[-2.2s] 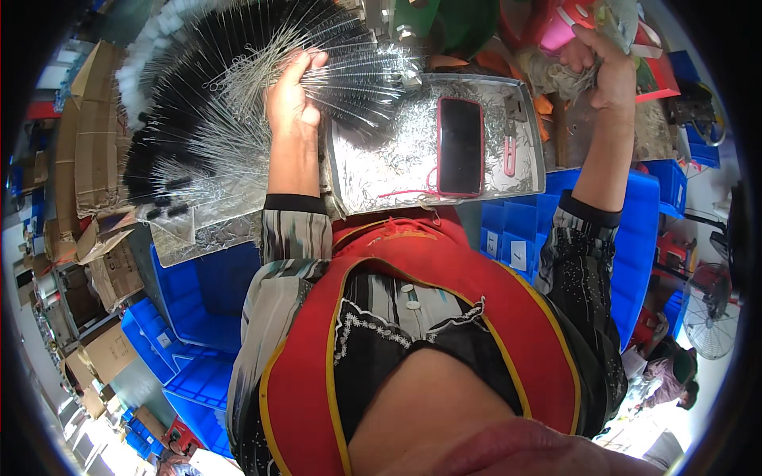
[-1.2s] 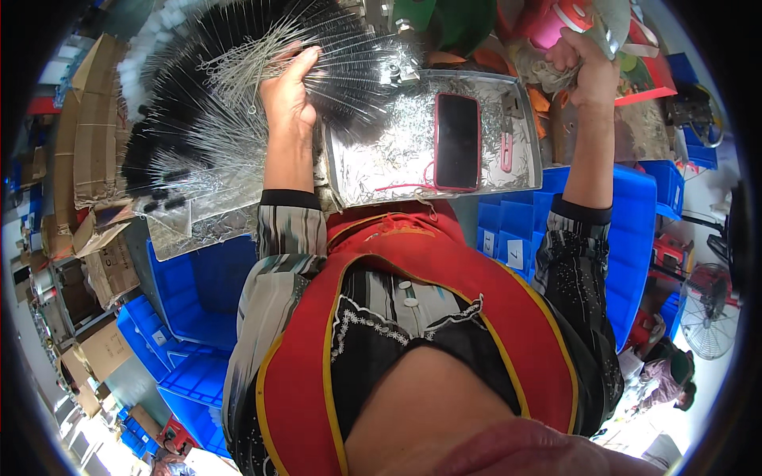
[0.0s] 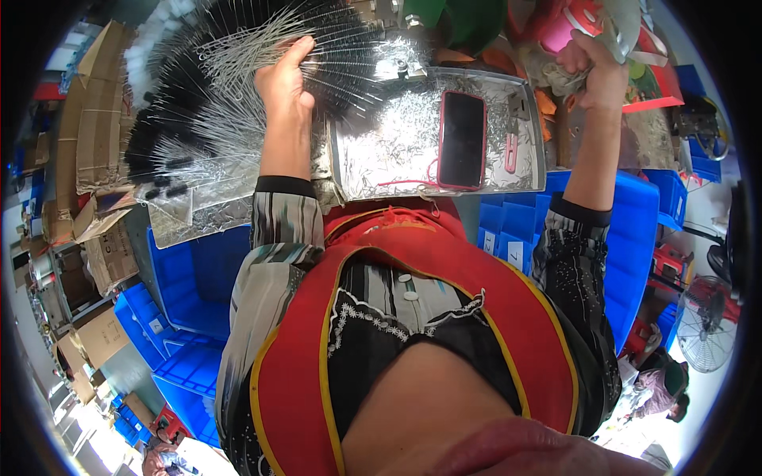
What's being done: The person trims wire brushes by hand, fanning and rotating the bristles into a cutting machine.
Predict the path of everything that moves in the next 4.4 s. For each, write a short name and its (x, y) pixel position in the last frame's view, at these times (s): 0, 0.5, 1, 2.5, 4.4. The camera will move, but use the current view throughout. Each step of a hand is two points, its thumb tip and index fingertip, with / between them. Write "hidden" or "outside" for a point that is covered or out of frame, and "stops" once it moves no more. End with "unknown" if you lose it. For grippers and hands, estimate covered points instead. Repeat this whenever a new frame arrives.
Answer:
bunch of black wire brushes: (305, 57) (306, 58) (310, 51) (317, 60) (318, 65)
left hand: (314, 39)/(304, 36) (310, 40)/(299, 40) (327, 43)/(323, 39) (326, 40)/(314, 33) (321, 46)/(312, 38)

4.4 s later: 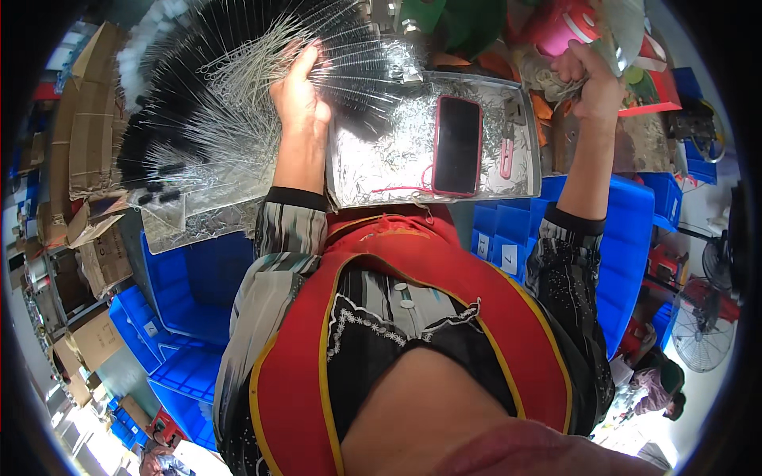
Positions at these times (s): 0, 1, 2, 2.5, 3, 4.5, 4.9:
bunch of black wire brushes: (312, 69) (319, 62) (317, 65) (322, 63) (317, 62) (304, 53) (309, 61)
left hand: (315, 50)/(306, 42) (326, 40)/(315, 32) (315, 46)/(306, 39) (314, 44)/(308, 42) (310, 40)/(310, 39) (305, 24)/(305, 29) (331, 44)/(319, 32)
right hand: (575, 42)/(582, 66) (578, 38)/(587, 64) (577, 40)/(584, 64) (574, 46)/(575, 59) (578, 40)/(584, 63) (558, 49)/(558, 64) (577, 42)/(581, 61)

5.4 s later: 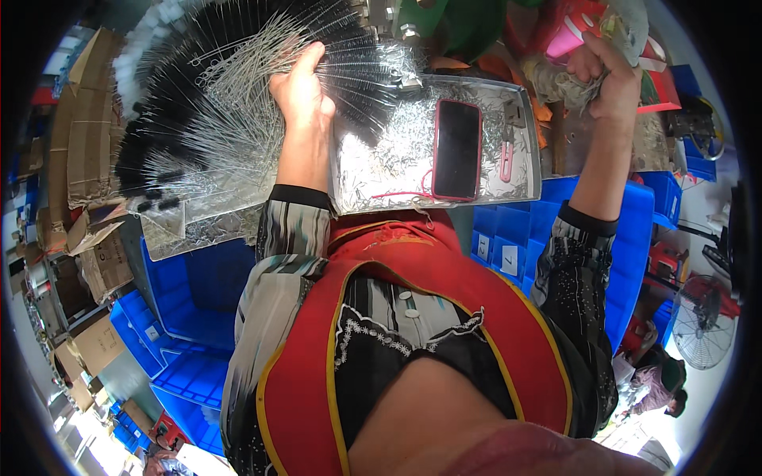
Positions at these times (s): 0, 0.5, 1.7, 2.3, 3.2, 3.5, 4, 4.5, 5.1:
cloth-wrapped cutting machine lever: (626, 36) (625, 36) (625, 39) (614, 45) (622, 42) (623, 39) (623, 39) (609, 43) (625, 30)
left hand: (322, 46)/(310, 36) (324, 45)/(309, 34) (319, 44)/(306, 39) (316, 41)/(309, 38) (321, 29)/(317, 32) (338, 43)/(331, 35) (323, 41)/(311, 32) (318, 43)/(302, 36) (321, 35)/(314, 31)
right hand: (587, 40)/(594, 63) (583, 41)/(591, 67) (582, 42)/(589, 69) (564, 55)/(560, 71) (575, 50)/(576, 69) (577, 44)/(583, 69) (580, 43)/(586, 70) (558, 53)/(556, 67) (589, 32)/(599, 55)

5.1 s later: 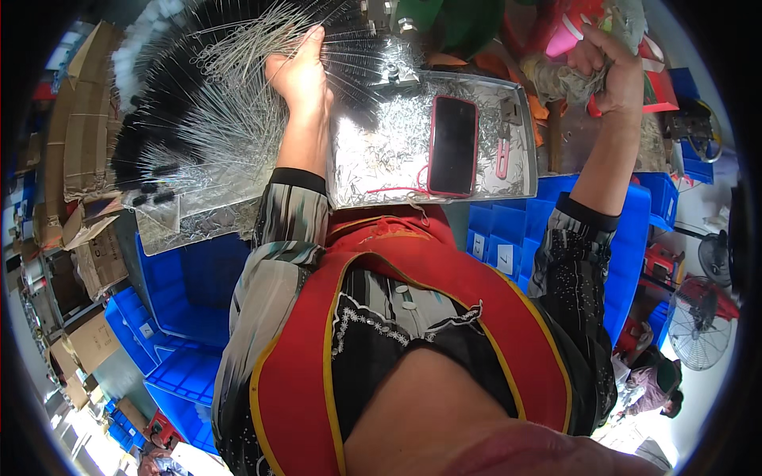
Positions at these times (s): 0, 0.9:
left hand: (320, 29)/(313, 26) (315, 46)/(303, 44)
right hand: (587, 30)/(597, 53) (579, 42)/(584, 66)

